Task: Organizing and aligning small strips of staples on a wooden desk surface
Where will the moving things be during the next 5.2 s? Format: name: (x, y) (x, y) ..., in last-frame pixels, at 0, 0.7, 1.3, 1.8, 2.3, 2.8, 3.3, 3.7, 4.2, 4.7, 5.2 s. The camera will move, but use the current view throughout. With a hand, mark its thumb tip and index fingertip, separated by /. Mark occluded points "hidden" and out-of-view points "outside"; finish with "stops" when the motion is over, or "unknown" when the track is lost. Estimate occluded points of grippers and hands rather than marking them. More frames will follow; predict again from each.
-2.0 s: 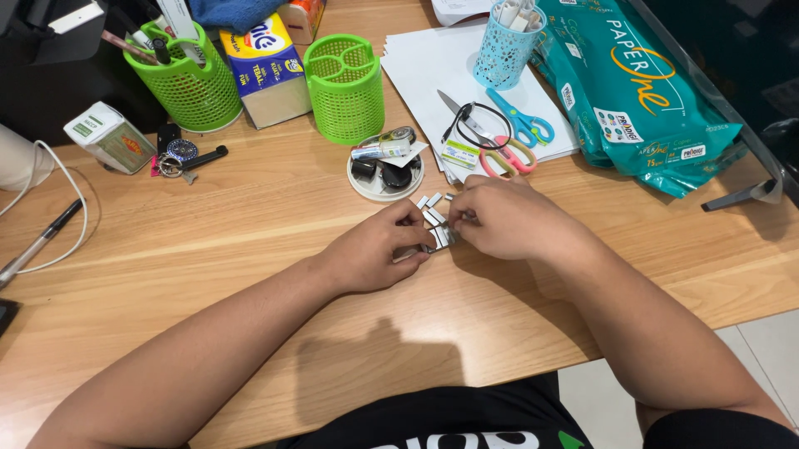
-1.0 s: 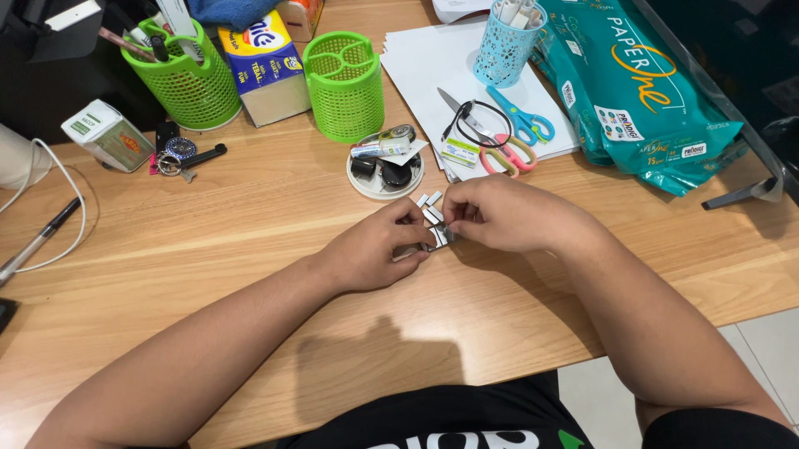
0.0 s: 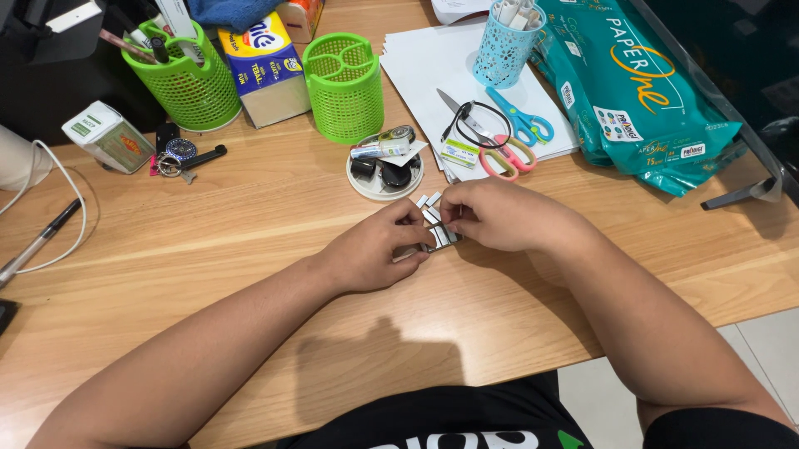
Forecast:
silver staple strip: (451, 197) (451, 197) (451, 197) (453, 201) (468, 208) (455, 233) (450, 232) (444, 237) stops
left hand: (424, 257)/(431, 244) (425, 257)/(430, 245) (421, 258)/(437, 226) (419, 258)/(435, 223) stops
right hand: (454, 228)/(452, 225) (457, 229)/(450, 229) (478, 195)/(467, 187) (468, 206)/(451, 190) (484, 216)/(470, 200) (468, 244)/(458, 232) (462, 243)/(458, 233) (474, 225)/(467, 223) (468, 234)/(464, 230) (457, 200)/(442, 191) (455, 197)/(444, 188)

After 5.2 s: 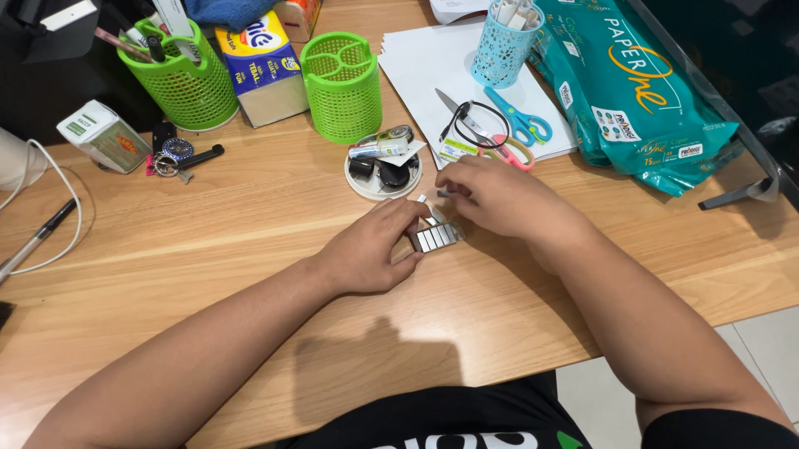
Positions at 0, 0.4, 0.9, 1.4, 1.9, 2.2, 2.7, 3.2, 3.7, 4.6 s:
silver staple strip: (443, 193) (445, 200) (441, 193) (426, 198) (424, 191) (426, 207) (415, 213) (412, 216) (421, 208) (422, 222)
silver staple strip: (421, 198) (421, 198) (421, 198) hidden hidden hidden hidden (406, 224) hidden hidden
left hand: (417, 257)/(432, 219) (419, 257)/(433, 219) (412, 253)/(428, 211) (410, 257)/(422, 207) (412, 226)/(410, 197) (416, 219)/(414, 200) (404, 208)/(410, 196) (397, 227)/(406, 207) (406, 211)/(405, 185) (415, 221)/(402, 179)
right hand: (454, 197)/(443, 189) (454, 202)/(441, 194) (453, 195)/(436, 184) (432, 199)/(425, 193) (436, 192)/(423, 185) (438, 203)/(425, 200) (429, 212)/(418, 196) (440, 203)/(434, 192) (434, 205)/(419, 198) (430, 236)/(417, 216)

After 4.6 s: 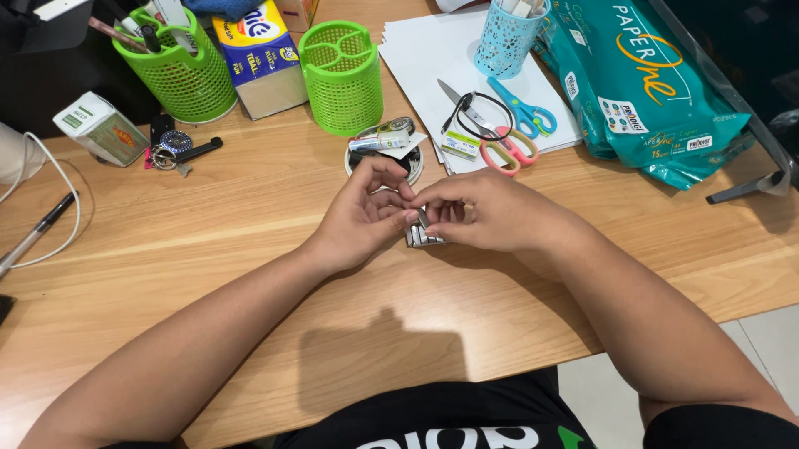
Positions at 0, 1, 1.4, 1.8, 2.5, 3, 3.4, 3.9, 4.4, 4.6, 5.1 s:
silver staple strip: (422, 217) (446, 231) stops
silver staple strip: hidden (447, 188) (447, 188) (447, 188) (447, 188) (447, 188) (447, 188) (449, 192) (449, 191) (450, 190) (416, 235)
left hand: (415, 216)/(402, 173) (424, 250)/(429, 245) (424, 251)/(428, 246) (424, 251)/(429, 245) (424, 251)/(427, 245) (424, 251)/(428, 244) (422, 249)/(426, 229) (391, 216)/(406, 200) (409, 229)/(413, 221) (410, 240)/(413, 229) (402, 234)/(410, 225)
right hand: (430, 231)/(417, 211) (452, 244)/(453, 228) (451, 246)/(450, 227) (456, 243)/(456, 228) (460, 243)/(461, 231) (459, 242)/(458, 231) (460, 239)/(463, 231) (459, 202)/(446, 194) (453, 215)/(441, 198) (452, 214)/(443, 193) (427, 251)/(430, 228)

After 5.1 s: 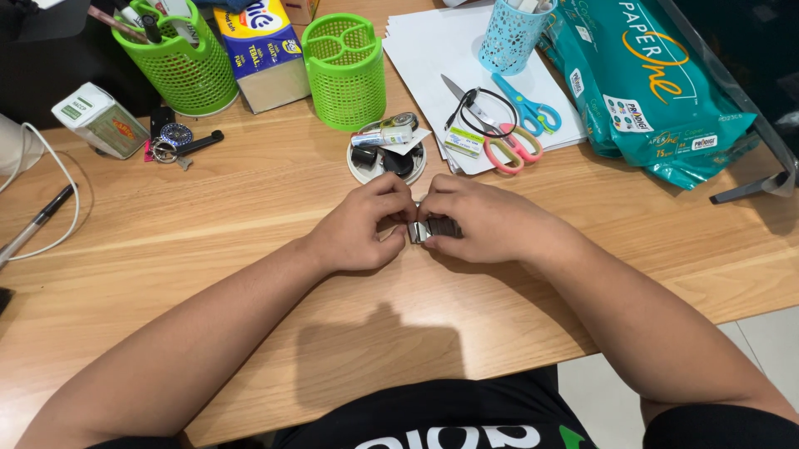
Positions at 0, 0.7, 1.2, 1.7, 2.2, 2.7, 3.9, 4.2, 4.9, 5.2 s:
silver staple strip: (418, 231) (418, 212) (409, 191) (409, 187) (410, 189) (412, 192) (412, 191) (413, 190) (415, 193) (424, 193)
silver staple strip: hidden hidden (450, 184) (444, 176) (439, 183) (438, 196) stops
left hand: (404, 230)/(412, 221) (417, 213)/(424, 204) (410, 200)/(414, 179) (408, 200)/(413, 168) (409, 203)/(414, 172) (411, 203)/(414, 175) (412, 202)/(412, 174) (413, 204)/(411, 174) (413, 208)/(410, 175) (417, 211)/(409, 175)
right hand: (429, 247)/(432, 224) (428, 213)/(422, 209) (458, 187)/(444, 182) (452, 182)/(435, 166) (449, 189)/(437, 178) (439, 191)/(429, 176) (430, 200)/(418, 167) (420, 202)/(411, 176) (419, 202)/(410, 179) (428, 205)/(423, 182)

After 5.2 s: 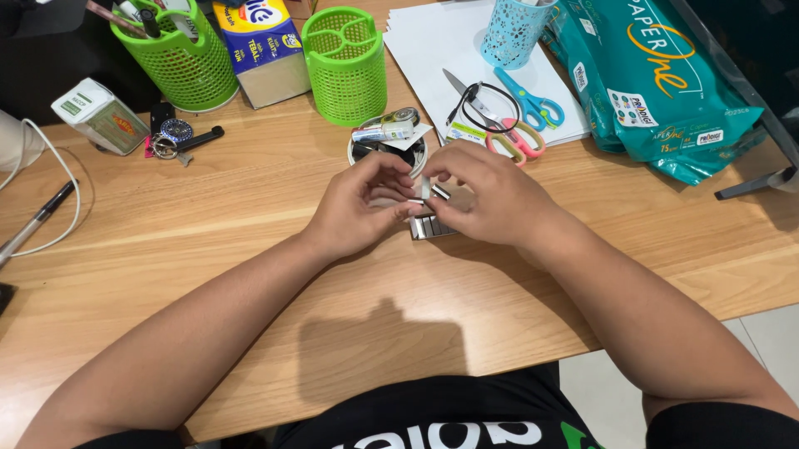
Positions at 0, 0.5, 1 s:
silver staple strip: (426, 188) (425, 227) (422, 225)
left hand: (418, 207)/(410, 170) (416, 240)/(414, 226) (415, 239)/(412, 226)
right hand: (430, 201)/(425, 178) (435, 240)/(434, 215) (430, 237)/(429, 217)

